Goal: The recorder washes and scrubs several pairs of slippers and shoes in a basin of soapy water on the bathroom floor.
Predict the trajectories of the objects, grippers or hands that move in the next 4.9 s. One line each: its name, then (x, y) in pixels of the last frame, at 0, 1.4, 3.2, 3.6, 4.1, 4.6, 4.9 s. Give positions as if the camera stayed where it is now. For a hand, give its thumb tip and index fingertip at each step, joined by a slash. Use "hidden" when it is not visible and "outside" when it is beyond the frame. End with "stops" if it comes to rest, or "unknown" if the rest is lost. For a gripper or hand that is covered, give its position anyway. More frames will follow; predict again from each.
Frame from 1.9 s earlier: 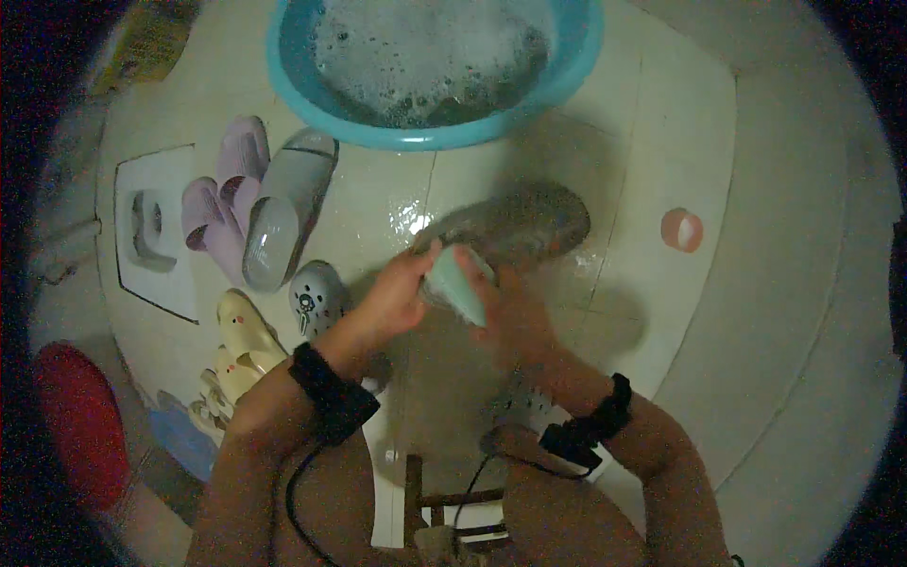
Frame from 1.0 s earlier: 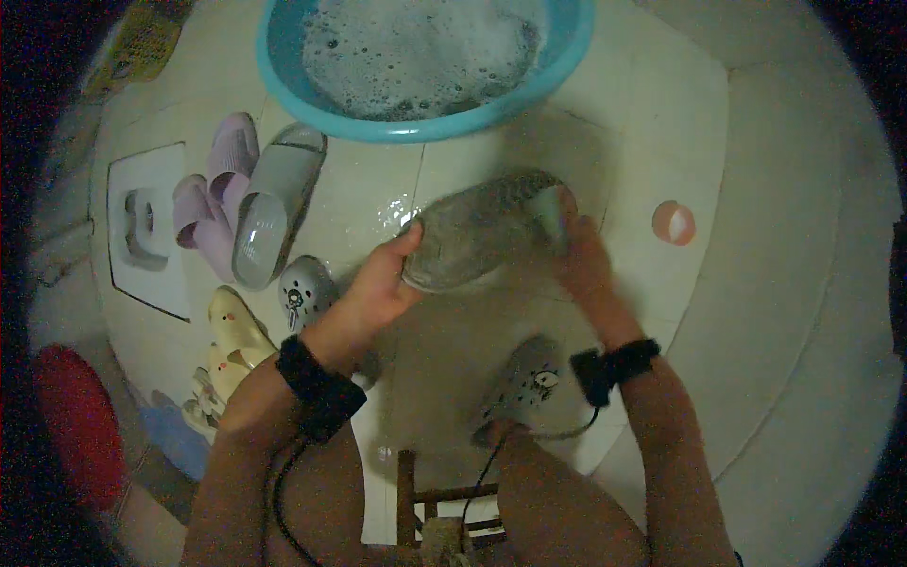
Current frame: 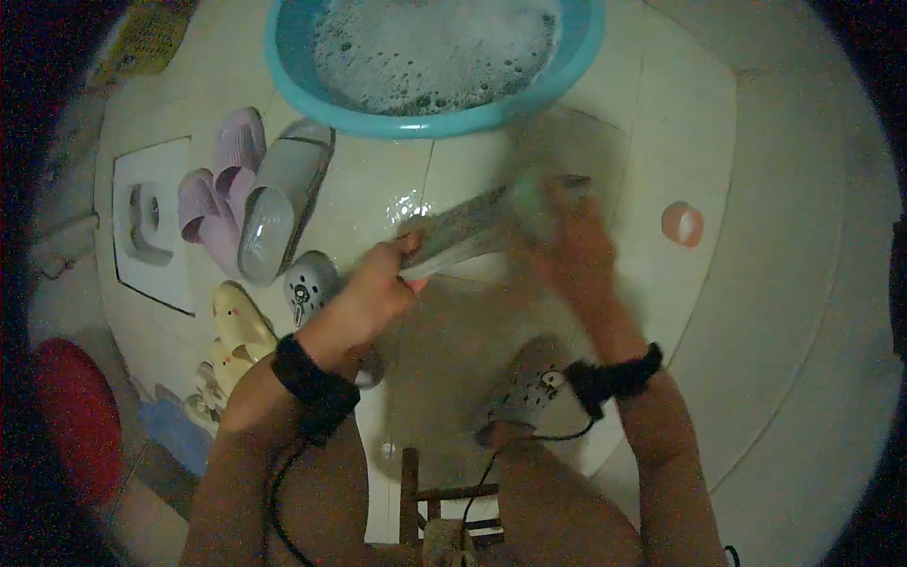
gray slide slipper: (483, 227) (490, 227) (491, 197) (455, 214) (463, 202) (428, 224) (419, 257)
mint green scrub brush: (533, 206) (628, 221) (436, 270) (484, 212) (560, 175) (500, 222) (407, 208)
left hand: (415, 240)/(428, 237) (414, 221)/(420, 211) (425, 275)/(439, 228) (421, 275)/(430, 227) (422, 248)/(425, 202) (407, 230)/(409, 182) (410, 246)/(409, 180)
right hand: (536, 235)/(550, 173) (623, 223)/(642, 175) (557, 206)/(557, 156) (512, 221)/(511, 183) (577, 209)/(579, 148) (514, 249)/(516, 190) (471, 224)/(459, 123)

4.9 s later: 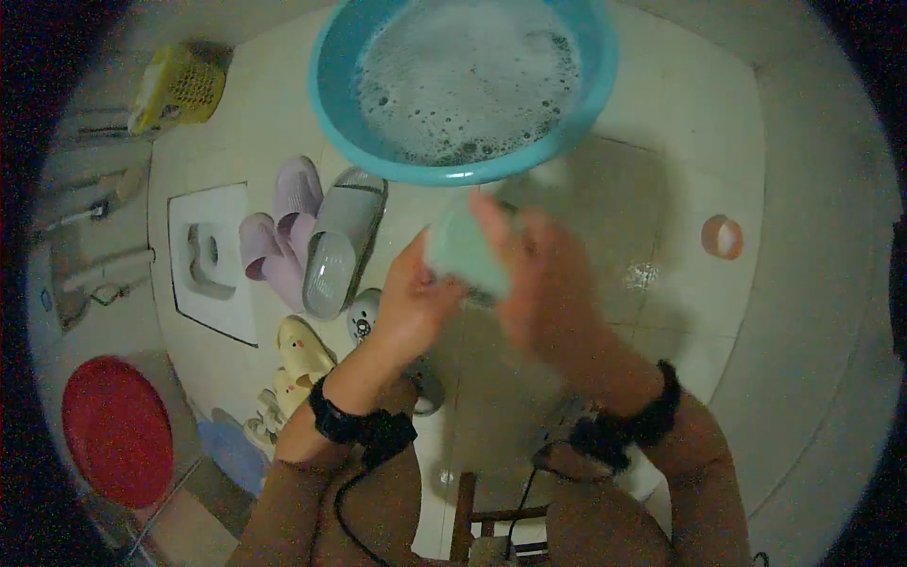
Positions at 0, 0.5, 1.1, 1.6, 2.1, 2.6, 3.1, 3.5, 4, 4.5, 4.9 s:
gray slide slipper: (479, 293) (476, 256) (512, 255) (520, 279) (517, 325) (517, 335) (515, 334) (515, 340) (528, 320) (519, 275) (517, 287)
mint green scrub brush: (466, 251) (498, 229) (631, 292) (577, 239) (550, 235) (533, 232) (525, 234) (498, 269) (532, 248) (583, 268) (581, 262)
left hand: (471, 284)/(466, 226) (459, 268)/(475, 238) (435, 282)/(418, 264) (509, 274)/(500, 227) (511, 300)/(512, 252) (502, 305)/(506, 248) (507, 311)/(512, 255) (503, 297)/(507, 261) (523, 299)/(536, 256) (497, 277)/(509, 217) (494, 292)/(515, 244)
right hand: (524, 262)/(505, 174) (498, 260)/(507, 184) (624, 288)/(635, 258) (566, 263)/(588, 205) (548, 285)/(556, 221) (534, 277)/(545, 207) (522, 273)/(538, 200) (529, 298)/(525, 218) (546, 280)/(545, 209) (597, 292)/(592, 225) (584, 287)/(600, 214)

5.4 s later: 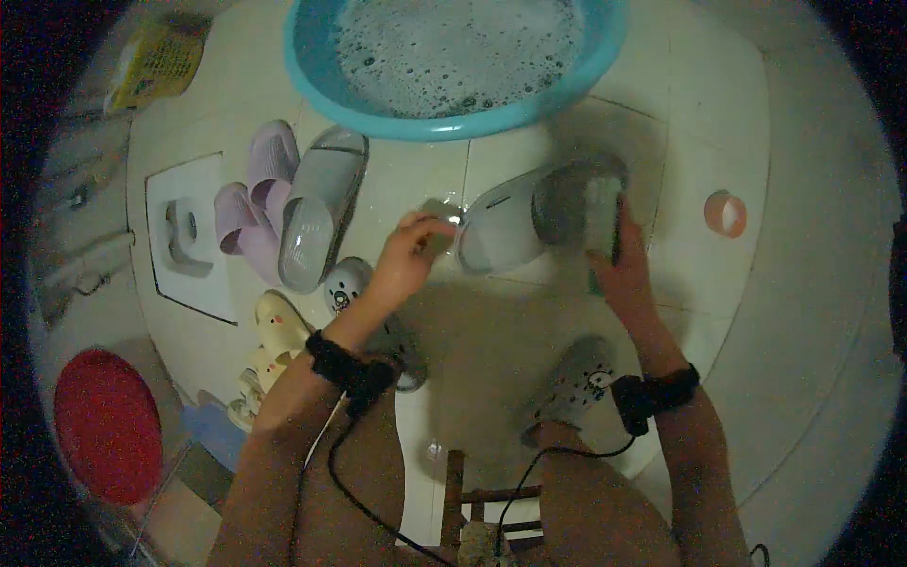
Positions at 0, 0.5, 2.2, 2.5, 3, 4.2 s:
gray slide slipper: (536, 215) (518, 199) (536, 219) (533, 229) (547, 205) (467, 87)
mint green scrub brush: (602, 227) (572, 208) (600, 185) (582, 177) (582, 169) (603, 113)
left hand: (440, 246)/(454, 233) (448, 224)/(459, 230) (514, 292)/(527, 258) (523, 292)/(517, 275) (463, 192)/(533, 186) (426, 136)/(460, 118)
right hand: (595, 252)/(625, 196) (559, 222)/(594, 179) (590, 234)/(567, 174) (605, 221)/(596, 154) (587, 229)/(580, 155) (546, 102)/(618, 48)

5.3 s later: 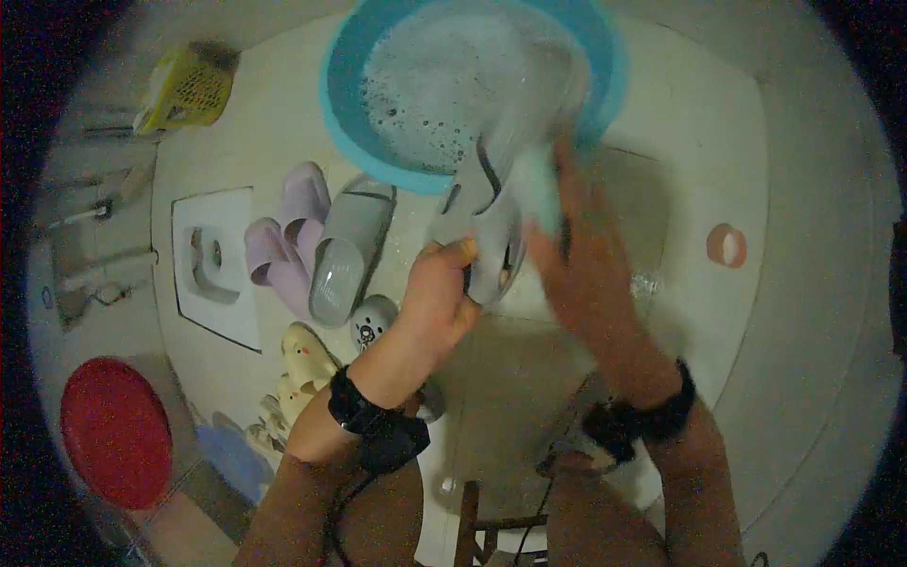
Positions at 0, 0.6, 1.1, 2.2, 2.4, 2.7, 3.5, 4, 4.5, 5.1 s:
gray slide slipper: (503, 177) (441, 198) (406, 135) (509, 192) (499, 205) (468, 206) (377, 184) (428, 225) (384, 169) (463, 67)
mint green scrub brush: (540, 196) (494, 258) (505, 247) (548, 256) (555, 258) (525, 239) (473, 286) (469, 228) (453, 251) (550, 271)
left hand: (473, 231)/(485, 222) (441, 184)/(414, 165) (344, 166)/(376, 126) (517, 210)/(471, 167) (504, 189)/(497, 174) (460, 181)/(486, 182) (352, 156)/(391, 147) (399, 221)/(432, 211) (388, 181)/(409, 170) (360, 103)/(344, 85)
right hand: (534, 222)/(565, 138) (531, 274)/(501, 226) (491, 218)/(474, 213) (529, 260)/(541, 196) (540, 278)/(554, 226) (523, 284)/(528, 237) (514, 316)/(500, 251) (455, 253)/(452, 172) (494, 305)/(490, 231) (648, 289)/(677, 254)

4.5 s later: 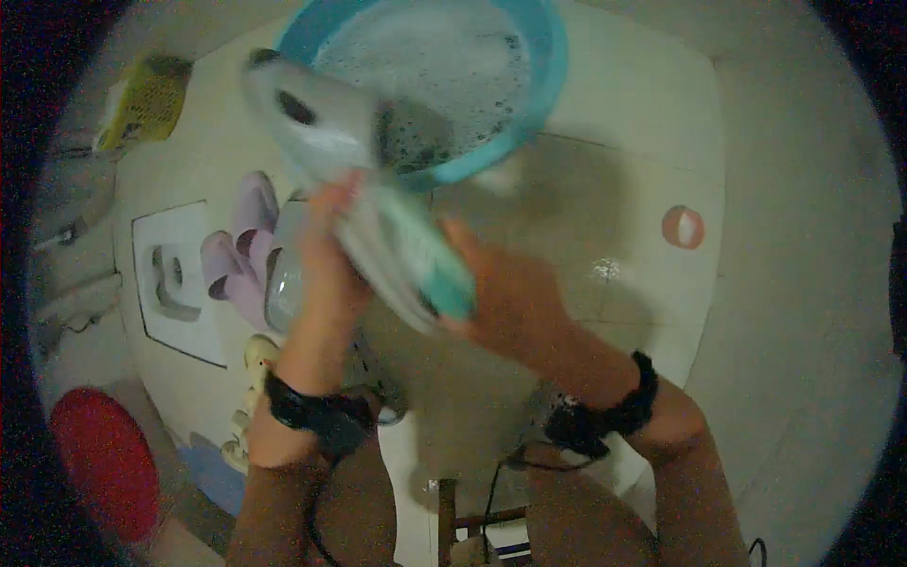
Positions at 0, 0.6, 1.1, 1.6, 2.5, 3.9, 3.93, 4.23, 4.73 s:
gray slide slipper: (344, 170) (431, 52) stops
gray slide slipper: (288, 269) (288, 269) (299, 254) (299, 234) (338, 270) stops
mint green scrub brush: (422, 255) (530, 270) stops
small pink cup: (683, 227) (683, 227) (650, 237) (593, 168) (488, 68) hidden hidden hidden hidden
left hand: (350, 182)/(372, 169) (316, 98)/(299, 80) (312, 280)/(306, 248) (364, 254)/(356, 205) (226, 380)/(201, 335) unknown
right hand: (474, 313)/(465, 232) (629, 281)/(657, 244) (647, 239)/(662, 216) (605, 206)/(630, 151) (520, 84)/(525, 75) unknown

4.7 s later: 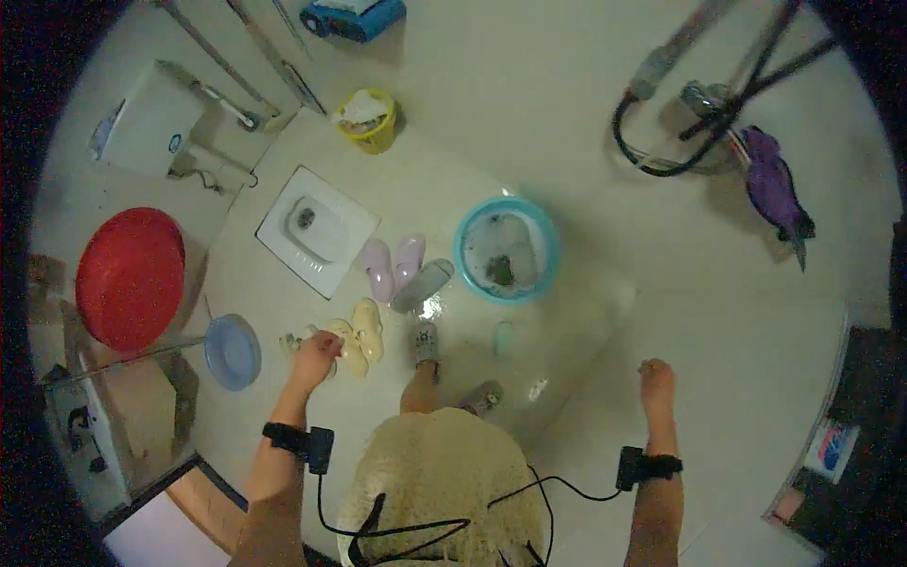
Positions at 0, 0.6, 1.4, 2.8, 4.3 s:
gray slide slipper: (519, 248) (519, 248) (518, 264) (391, 304) (360, 357)
gray slide slipper: (422, 285) (422, 285) (439, 281) (392, 318) (371, 362)
turquoise plastic basin: (506, 249) (506, 249) (506, 249) (502, 256) (375, 200)
left hand: (339, 345)/(337, 349) (383, 316)/(379, 313) (436, 309)/(430, 299) (385, 319)/(370, 323) (370, 370)/(363, 383)
right hand: (647, 366)/(648, 365) (501, 326)/(505, 316) (519, 286)/(523, 276) (514, 306)/(517, 302) (361, 173)/(373, 169)

